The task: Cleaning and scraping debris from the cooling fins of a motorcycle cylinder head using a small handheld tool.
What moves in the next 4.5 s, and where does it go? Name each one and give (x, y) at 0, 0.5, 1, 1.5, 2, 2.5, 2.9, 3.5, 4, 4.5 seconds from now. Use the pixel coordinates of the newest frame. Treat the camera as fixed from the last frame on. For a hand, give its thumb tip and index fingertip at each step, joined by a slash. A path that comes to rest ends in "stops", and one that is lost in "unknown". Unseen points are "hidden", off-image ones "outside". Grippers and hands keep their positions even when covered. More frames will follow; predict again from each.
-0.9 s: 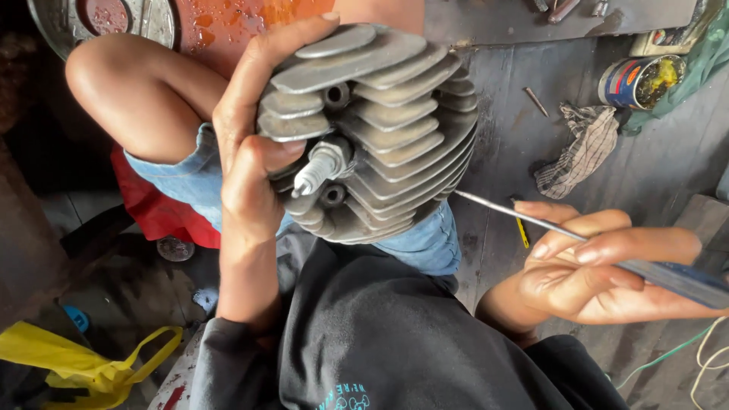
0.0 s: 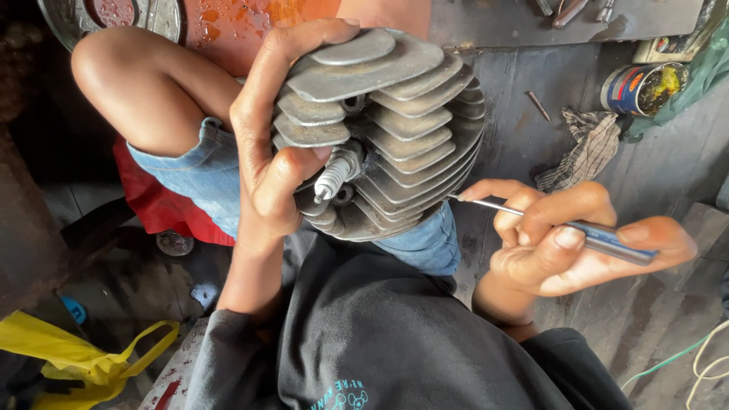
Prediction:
finned metal cylinder head with spark plug: (376, 134) (380, 134) (381, 131) (385, 128) (390, 127) (385, 123) (386, 129) (386, 129) (379, 121) (383, 122)
thin blue-handled screwdriver: (556, 225) (544, 230) (547, 226) (544, 216) (532, 223) (593, 211) (573, 208) (562, 184) (572, 157) (570, 207)
left hand: (323, 166)/(349, 36) (328, 166)/(353, 34) (329, 162)/(352, 32) (337, 152)/(354, 22) (349, 150)/(360, 22) (344, 131)/(354, 16) (337, 151)/(356, 26) (333, 157)/(357, 31) (320, 138)/(338, 26) (328, 133)/(350, 20)
right hand: (571, 233)/(649, 227) (541, 214)/(580, 241) (551, 214)/(589, 234) (539, 207)/(575, 232) (533, 208)/(569, 234) (599, 205)/(645, 223) (597, 208)/(641, 226) (581, 174)/(624, 188) (598, 139)/(629, 152) (610, 214)/(641, 201)

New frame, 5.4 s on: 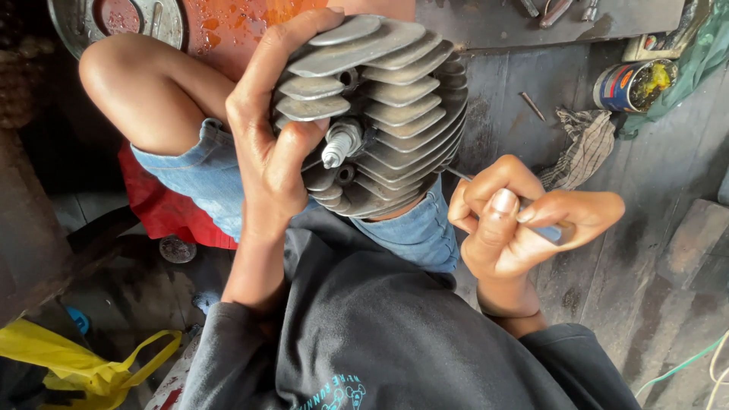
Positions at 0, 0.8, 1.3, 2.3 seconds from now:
thin blue-handled screwdriver: (506, 203) (519, 202) (565, 201) (529, 213)
left hand: (323, 128)/(335, 24) (330, 138)/(345, 30) (317, 130)/(330, 25) (332, 141)/(340, 35)
right hand: (496, 191)/(538, 212) (527, 185)/(560, 206) (612, 205)/(647, 207) (543, 213)/(573, 228)

